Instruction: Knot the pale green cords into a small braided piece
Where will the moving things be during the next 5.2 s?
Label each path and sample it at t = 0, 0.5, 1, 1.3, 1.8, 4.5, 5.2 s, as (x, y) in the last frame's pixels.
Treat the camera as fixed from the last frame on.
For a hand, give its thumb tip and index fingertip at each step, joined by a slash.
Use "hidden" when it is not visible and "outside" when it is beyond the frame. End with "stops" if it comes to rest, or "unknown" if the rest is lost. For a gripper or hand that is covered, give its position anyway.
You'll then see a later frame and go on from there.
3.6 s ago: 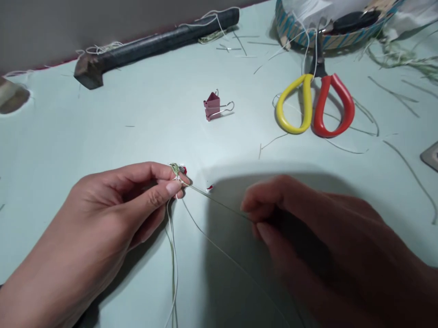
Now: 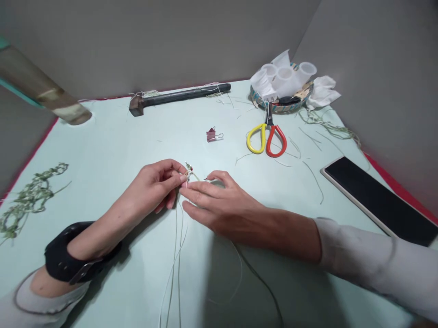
pale green cords with red bead: (188, 177) (189, 175) (190, 177) (191, 176) (191, 180) (191, 178) (195, 189)
left hand: (190, 174)/(189, 177) (191, 178)/(189, 175) (190, 179)/(188, 177) (181, 196)/(184, 186) (181, 255)/(191, 252) (188, 227)/(193, 197) outside
right hand: (202, 199)/(195, 207) (193, 217)/(195, 226) (207, 216)/(199, 222) (221, 235)/(200, 223) (235, 283)/(213, 257) unknown

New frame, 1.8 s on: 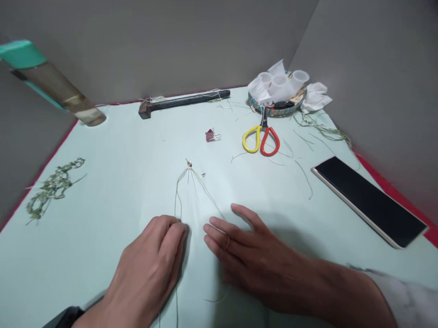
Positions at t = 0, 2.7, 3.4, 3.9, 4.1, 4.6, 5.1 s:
left hand: (178, 238)/(186, 237) (185, 216)/(191, 189) outside/(229, 309) (144, 239)/(170, 222) (158, 187)/(174, 184) (170, 185)/(185, 195) (180, 191)/(184, 190)

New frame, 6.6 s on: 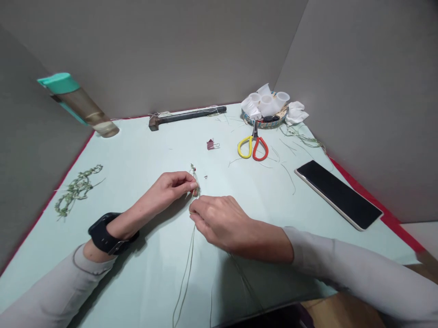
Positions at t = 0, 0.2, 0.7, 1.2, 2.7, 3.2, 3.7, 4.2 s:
left hand: (200, 184)/(199, 183) (200, 186)/(200, 184) (196, 186)/(197, 181) (196, 187)/(198, 182) (195, 183)/(197, 176) (196, 184)/(199, 177) (199, 187)/(197, 178) (184, 203)/(192, 184)
right hand: (194, 216)/(196, 222) (191, 219)/(196, 225) (190, 194)/(196, 193) (201, 200)/(206, 206) (196, 187)/(190, 188) (200, 189)/(194, 192) (193, 196)/(190, 187) (193, 192)/(191, 185)

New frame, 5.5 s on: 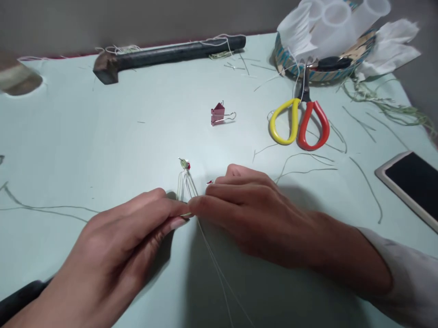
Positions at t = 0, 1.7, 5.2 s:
left hand: (173, 223)/(191, 229) (182, 212)/(182, 215) unknown
right hand: (217, 199)/(200, 220) (189, 195)/(177, 203) (193, 200)/(195, 211)

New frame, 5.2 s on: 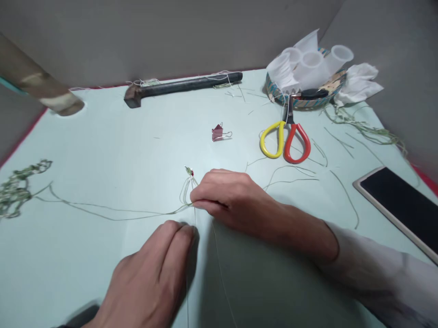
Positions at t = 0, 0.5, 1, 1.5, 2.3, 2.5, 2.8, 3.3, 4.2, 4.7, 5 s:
pale green cords with red bead: (190, 193) (189, 199) (184, 204) (190, 194) (191, 191) (191, 191) (191, 193) (191, 194) (189, 189) (190, 193) (192, 189)
right hand: (195, 200)/(196, 210) (195, 204)/(193, 213) (192, 206)/(191, 213) (186, 197)/(192, 196) (196, 198)/(192, 204) (195, 199)/(193, 204) (190, 207)/(194, 206) (189, 207)/(187, 203) (189, 210)/(193, 203) (187, 200)/(196, 197) (187, 200)/(190, 191)

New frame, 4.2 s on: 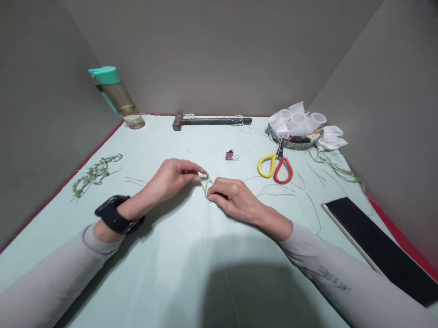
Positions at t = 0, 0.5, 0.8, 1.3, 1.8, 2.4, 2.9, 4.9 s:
left hand: (205, 175)/(203, 169) (203, 192)/(198, 189) (214, 193)/(209, 185) (201, 189)/(197, 179) (124, 192)/(121, 200) (208, 197)/(205, 192) (200, 190)/(198, 180) (156, 211)/(172, 203)
right hand: (205, 199)/(207, 197) (206, 191)/(210, 192) (205, 191)/(206, 188) (204, 194)/(202, 184) (203, 196)/(201, 187) (210, 192)/(208, 195) (210, 195)/(208, 201) (201, 206)/(197, 192)

